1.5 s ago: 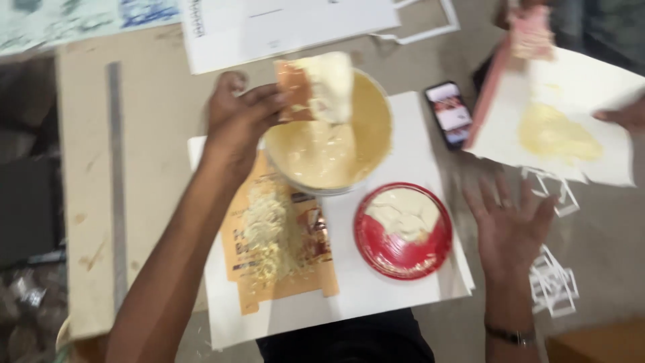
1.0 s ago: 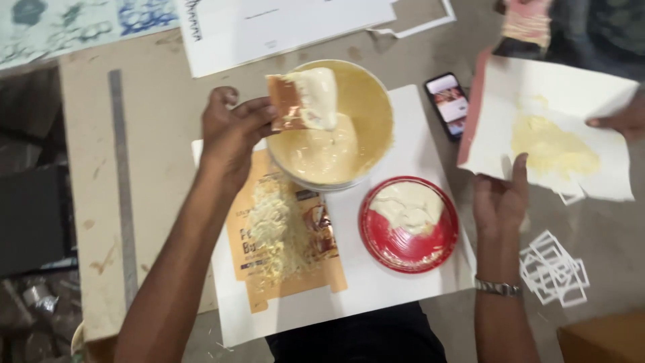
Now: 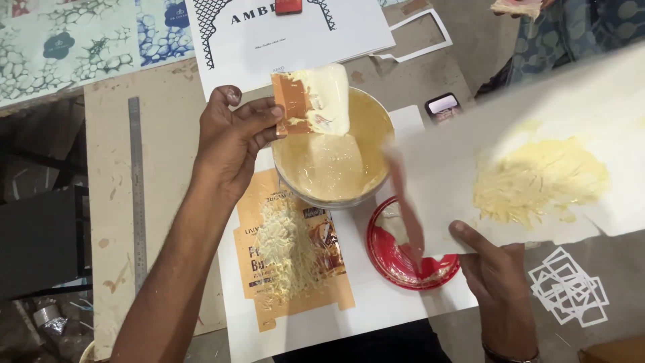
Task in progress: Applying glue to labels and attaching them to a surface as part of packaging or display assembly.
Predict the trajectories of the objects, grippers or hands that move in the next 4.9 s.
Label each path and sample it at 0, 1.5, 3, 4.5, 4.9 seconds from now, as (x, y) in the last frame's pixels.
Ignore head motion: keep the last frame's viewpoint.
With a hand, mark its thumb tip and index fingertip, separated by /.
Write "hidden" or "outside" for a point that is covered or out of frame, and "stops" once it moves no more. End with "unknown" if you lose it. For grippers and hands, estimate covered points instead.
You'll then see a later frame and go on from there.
small brown glue scraper card: (310, 101) (404, 184) (308, 114) (340, 171) (339, 186)
glue-smeared white sheet with red edge: (524, 166) (382, 176) (528, 134) (511, 148) (507, 157)
left hand: (275, 114)/(239, 98) (378, 233)/(384, 227) (273, 125)/(238, 104) (326, 155)/(323, 130) (325, 171)/(315, 151)
right hand: (460, 226)/(471, 198) (413, 239)/(398, 204) (541, 184)/(531, 165) (510, 203)/(526, 164) (504, 208)/(522, 170)

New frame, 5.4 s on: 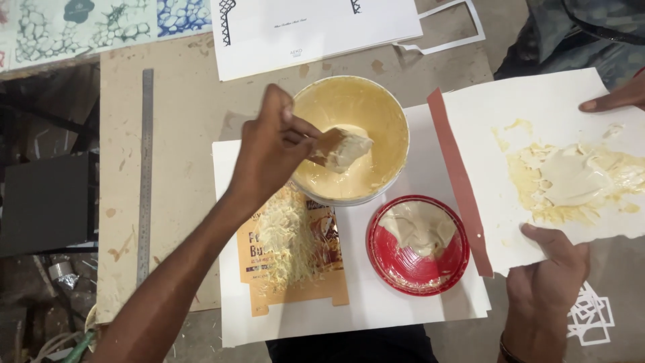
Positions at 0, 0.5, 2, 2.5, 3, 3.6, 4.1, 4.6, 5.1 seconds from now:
small brown glue scraper card: (341, 149) (513, 126) (348, 159) (354, 180) (348, 141) (522, 177) (526, 154) (344, 136) (340, 178)
glue-smeared white sheet with red edge: (544, 169) (537, 173) (536, 166) (530, 168) (523, 164) (514, 164) (535, 159) (567, 106) hidden
left hand: (313, 136)/(290, 115) (445, 103)/(413, 70) (348, 146)/(343, 108) (356, 165)/(358, 136) (317, 127)/(306, 96) (480, 209)/(472, 209) (465, 156)/(467, 145) (314, 120)/(293, 89) (352, 174)/(363, 140)
right hand: (531, 226)/(547, 188) (498, 219)/(510, 192) (503, 220)/(514, 198) (501, 227)/(522, 194) (496, 224)/(517, 189) (484, 220)/(493, 197) (510, 218)/(514, 178) (507, 252)/(519, 223) (335, 295)/(338, 264)

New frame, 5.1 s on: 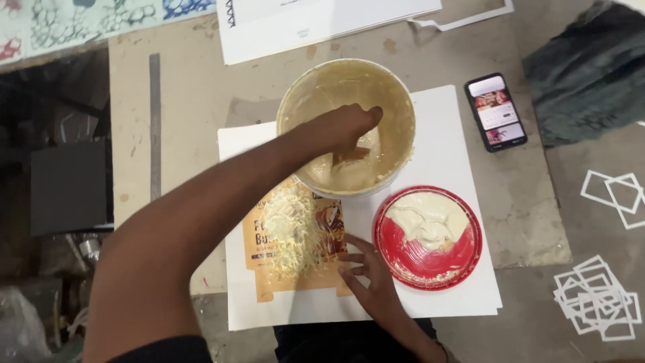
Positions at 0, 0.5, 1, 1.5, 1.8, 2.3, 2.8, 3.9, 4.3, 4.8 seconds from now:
small brown glue scraper card: (351, 155) (371, 166) (353, 136) (314, 106) (262, 182) (278, 219) (273, 222) (281, 208) (294, 201) (283, 200)
left hand: (363, 151)/(376, 115) (365, 152)/(375, 128) (326, 118)/(318, 83) (277, 109)/(246, 84) (235, 201)/(204, 185) (270, 237)/(246, 239) (261, 240)/(238, 240) (281, 184)/(283, 163) (294, 170)/(297, 151) (275, 173)/(266, 152)
right hand: (342, 272)/(345, 241) (346, 265)/(350, 232) (355, 262)/(354, 239) (354, 262)/(350, 244) (351, 268)/(348, 252) (290, 254)/(286, 242) (293, 226)/(291, 218) (334, 259)/(332, 244) (337, 260)/(338, 249) (383, 270)/(386, 260)

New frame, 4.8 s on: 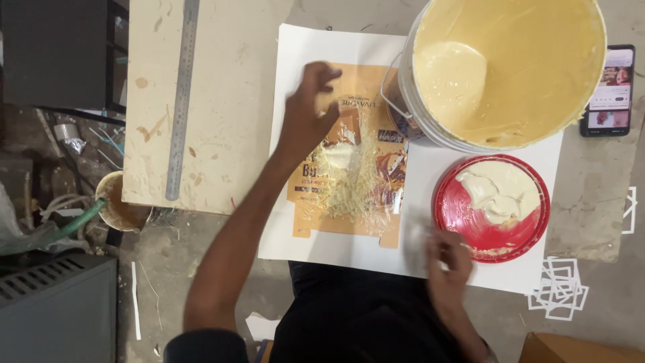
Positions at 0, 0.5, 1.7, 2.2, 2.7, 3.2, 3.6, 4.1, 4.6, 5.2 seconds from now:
red bucket lid: (492, 209) (493, 212) outside (528, 47) (528, 52) (509, 55) (502, 70) (505, 62) (496, 74) (483, 87)
left hand: (340, 108)/(338, 77) (280, 168)/(315, 135) (295, 185)/(270, 159) (295, 185)/(271, 161) (322, 162)/(295, 125) outside outside (566, 63)/outside (546, 53)/outside outside
right hand: (432, 241)/(437, 231) (552, 233)/(553, 223) (599, 220)/(637, 191) (487, 154)/(475, 125) (458, 162)/(465, 118) outside outside/(564, 39) outside outside outside

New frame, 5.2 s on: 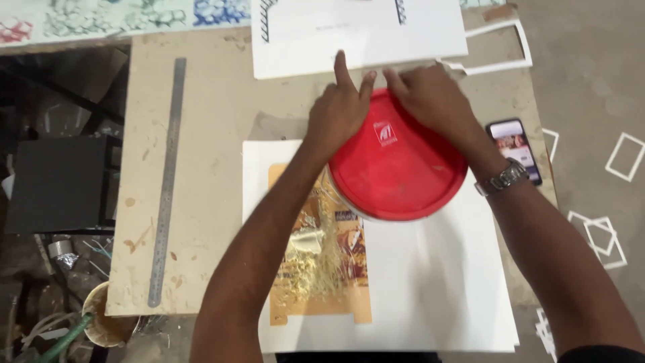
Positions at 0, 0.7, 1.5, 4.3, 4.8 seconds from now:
red bucket lid: (397, 154) (387, 139) (388, 144) hidden hidden
flat orange printed carton: (317, 247) (317, 247) (317, 247) (327, 172) (329, 173)
left hand: (373, 73)/(336, 50) (380, 64)/(339, 27) (278, 196)/(238, 172) (286, 234)/(259, 217) (289, 234)/(256, 216)
right hand: (394, 74)/(402, 83) (421, 124)/(430, 98) (440, 120)/(429, 129) unknown

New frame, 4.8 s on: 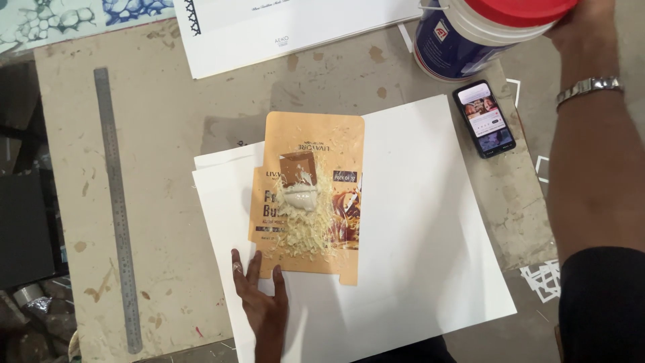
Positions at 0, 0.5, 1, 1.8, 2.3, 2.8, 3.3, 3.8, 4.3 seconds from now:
flat orange printed carton: (309, 197) (315, 195) (313, 199) (186, 287) (136, 312) stops
stack of large white sheets: (358, 237) (358, 237) (358, 237) (358, 237) (367, 220) (349, 245) (346, 241) (344, 233) (348, 237)
left hand: (275, 269)/(234, 261) (277, 263)/(242, 256) (280, 262)/(228, 253) (159, 350)/outside (190, 351)/(136, 362) outside/(237, 338) outside/(238, 335) outside/(248, 333) outside/(253, 332)

